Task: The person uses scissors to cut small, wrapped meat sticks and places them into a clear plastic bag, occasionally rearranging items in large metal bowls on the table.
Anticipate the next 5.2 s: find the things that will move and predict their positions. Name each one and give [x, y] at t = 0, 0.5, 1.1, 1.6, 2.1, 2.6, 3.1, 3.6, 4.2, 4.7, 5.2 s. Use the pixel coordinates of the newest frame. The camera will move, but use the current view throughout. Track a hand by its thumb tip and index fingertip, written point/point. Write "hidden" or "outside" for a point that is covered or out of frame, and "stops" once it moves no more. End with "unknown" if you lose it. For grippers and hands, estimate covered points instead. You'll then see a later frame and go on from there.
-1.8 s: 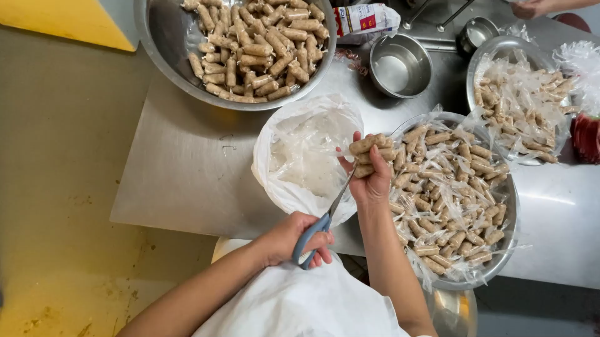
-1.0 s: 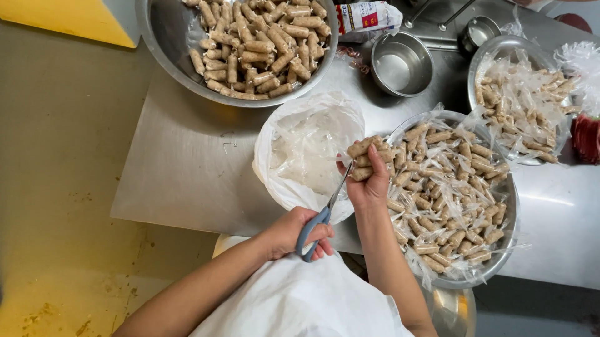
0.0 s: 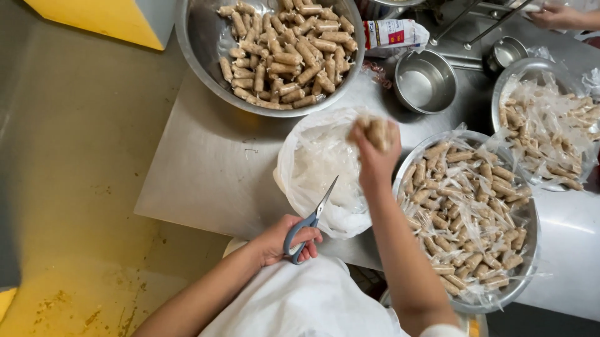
blue-handled scissors: [314, 217] [268, 204] [284, 162] [320, 190] [342, 203] [361, 211] [391, 218] [385, 214] [386, 221] [336, 215] [327, 223]
bunch of wrapped meat sticks: [374, 132] [327, 87] hidden hidden hidden hidden hidden hidden hidden hidden hidden
bunch of wrapped meat sticks: hidden hidden hidden [430, 191] [555, 191] [546, 184] [502, 187] [528, 196] [471, 175] [399, 182] [376, 186]
left hand: [319, 232]/[319, 241] [276, 216]/[277, 226] [289, 178]/[292, 183] [324, 208]/[323, 210] [347, 220]/[344, 222] [367, 230]/[362, 228] [395, 236]/[390, 232] [390, 232]/[385, 228] [382, 241]/[376, 241] [332, 238]/[327, 237] [320, 248]/[313, 243]
right hand: [348, 129]/[371, 126] [328, 99]/[319, 98] [348, 177]/[344, 155] [435, 192]/[430, 180] [540, 183]/[544, 203] [534, 189]/[546, 182] [489, 195]/[494, 186] [512, 196]/[517, 185] [457, 186]/[461, 169] [384, 197]/[388, 175] [378, 204]/[372, 181]

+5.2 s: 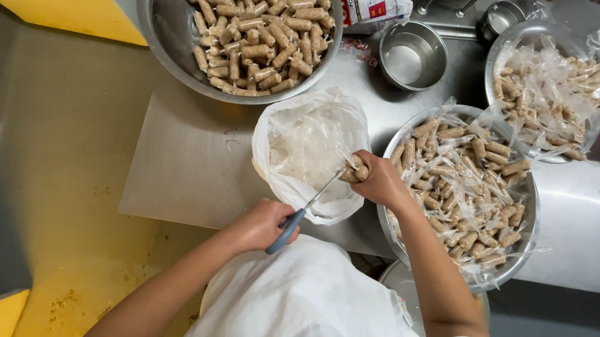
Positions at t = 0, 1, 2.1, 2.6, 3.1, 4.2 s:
blue-handled scissors: [303, 211] [297, 212] [330, 219] [327, 216] [329, 215] [312, 207]
bunch of wrapped meat sticks: [354, 169] [348, 181] [378, 154] [374, 155] [375, 156] [373, 160]
left hand: [296, 236]/[290, 232] [292, 236]/[282, 232] [338, 237]/[335, 244] [336, 238]/[333, 244] [337, 235]/[335, 243] [320, 222]/[322, 231]
right hand: [356, 187]/[350, 164] [347, 195]/[337, 171] [374, 148]/[375, 140] [367, 149]/[369, 141] [369, 149]/[370, 143] [368, 151]/[372, 158]

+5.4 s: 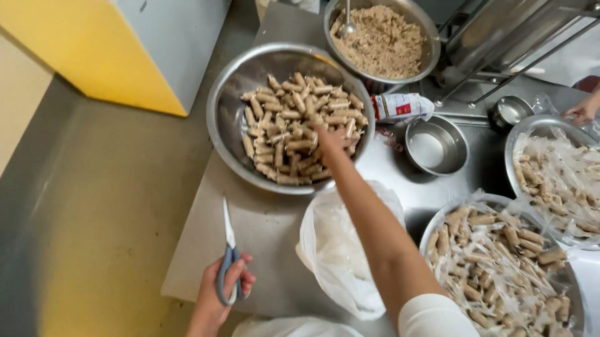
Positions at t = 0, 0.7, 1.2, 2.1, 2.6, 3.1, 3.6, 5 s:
blue-handled scissors: [232, 249] [276, 222] [335, 254] [380, 263] [382, 262] [383, 262] [389, 266] [354, 310]
bunch of wrapped meat sticks: hidden hidden hidden [524, 239] [527, 251] [559, 259] [553, 261] [404, 271]
left hand: [242, 260]/[250, 261] [287, 240]/[289, 242] [346, 273]/[345, 273] [391, 278]/[389, 277] [392, 278]/[389, 277] [393, 279]/[390, 277] [398, 283]/[395, 281] outside/[335, 333]
right hand: [316, 121]/[344, 130] [465, 248]/[461, 240] [478, 246]/[476, 243] [509, 240]/[525, 231] [521, 259]/[514, 248] [550, 273]/[550, 271] [543, 266]/[556, 265] [400, 298]/[397, 275]

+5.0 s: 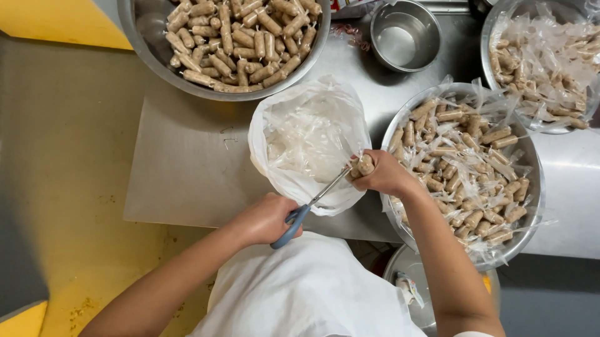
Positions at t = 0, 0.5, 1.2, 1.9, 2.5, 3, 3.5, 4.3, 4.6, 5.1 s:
blue-handled scissors: [307, 206] [300, 198] [294, 208] [286, 196] [331, 205] [327, 198] [325, 207] [314, 198] [317, 201] [292, 201]
bunch of wrapped meat sticks: [360, 166] [352, 172] [339, 176] [341, 171] [374, 135] [371, 138] [374, 137] [365, 148] [363, 151] [295, 15]
left hand: [302, 232]/[290, 228] [298, 223]/[292, 224] [286, 233]/[278, 231] [283, 218]/[282, 219] [338, 224]/[339, 231] [333, 215]/[337, 225] [333, 225]/[333, 235] [322, 217]/[318, 225] [324, 224]/[322, 227] [298, 216]/[300, 224]
right hand: [356, 191]/[353, 171] [349, 196]/[346, 177] [351, 194]/[339, 178] [344, 189]/[333, 171] [370, 129]/[370, 113] [368, 131]/[370, 118] [377, 129]/[376, 118] [368, 139]/[365, 140] [361, 142]/[362, 142] [385, 70]/[410, 39]

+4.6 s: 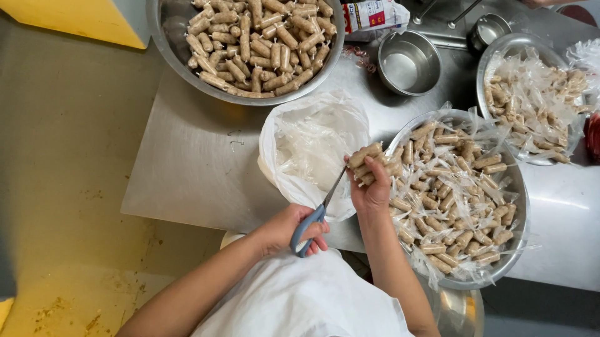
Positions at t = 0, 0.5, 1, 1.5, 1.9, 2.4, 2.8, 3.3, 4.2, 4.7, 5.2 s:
blue-handled scissors: [322, 207] [298, 206] [322, 196] [352, 196] [363, 195] [371, 200] [369, 200] [395, 210] [333, 205] [318, 205] [317, 203]
bunch of wrapped meat sticks: [369, 163] [320, 34] hidden hidden hidden hidden hidden hidden hidden hidden hidden
bunch of wrapped meat sticks: hidden hidden [494, 172] [483, 147] [479, 157] [511, 165] [496, 187] [428, 166] [370, 164] [366, 172] [358, 176]
left hand: [328, 230]/[325, 233] [302, 221]/[303, 229] [327, 212]/[328, 220] [362, 211]/[359, 217] [371, 210]/[368, 216] [377, 215]/[374, 220] [377, 215]/[374, 219] [386, 224]/[394, 212] [331, 233]/[330, 229] [318, 229]/[306, 226] [313, 228]/[310, 227]
right hand: [367, 155]/[368, 156] [397, 91]/[421, 66] [488, 170]/[492, 176] [470, 155]/[480, 148] [471, 171]/[473, 157] [503, 175]/[502, 156] [497, 194]/[498, 186] [420, 181]/[425, 167] [361, 175]/[367, 162] [364, 181]/[365, 160] [362, 182]/[358, 163]

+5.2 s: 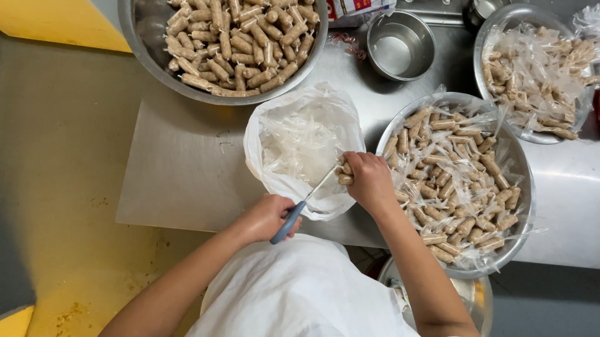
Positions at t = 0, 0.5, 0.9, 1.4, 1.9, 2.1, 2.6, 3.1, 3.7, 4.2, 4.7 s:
blue-handled scissors: [303, 203] [291, 202] [296, 206] [294, 206] [289, 203] [277, 202] [325, 210] [319, 209] [375, 155] [388, 127] [331, 211]
bunch of wrapped meat sticks: [346, 171] [351, 171] [351, 168] [341, 167] [342, 165] [342, 165] [368, 137] [368, 145] [360, 139] [371, 150] [376, 132]
left hand: [300, 230]/[297, 228] [289, 225]/[288, 227] [293, 228]/[285, 227] [294, 227]/[290, 231] [282, 232]/[285, 229] [280, 218]/[276, 223] [332, 231]/[331, 239] [328, 229]/[324, 236] [353, 168]/[362, 146] [365, 150]/[373, 124] [334, 235]/[332, 235]
right hand: [351, 177]/[345, 158] [355, 179]/[348, 161] [342, 187]/[345, 162] [330, 184]/[332, 160] [329, 185]/[333, 161] [342, 183]/[340, 162] [370, 129]/[363, 125] [368, 136]/[363, 131] [387, 170]/[372, 112] [378, 157]/[361, 126] [392, 134]/[398, 112]

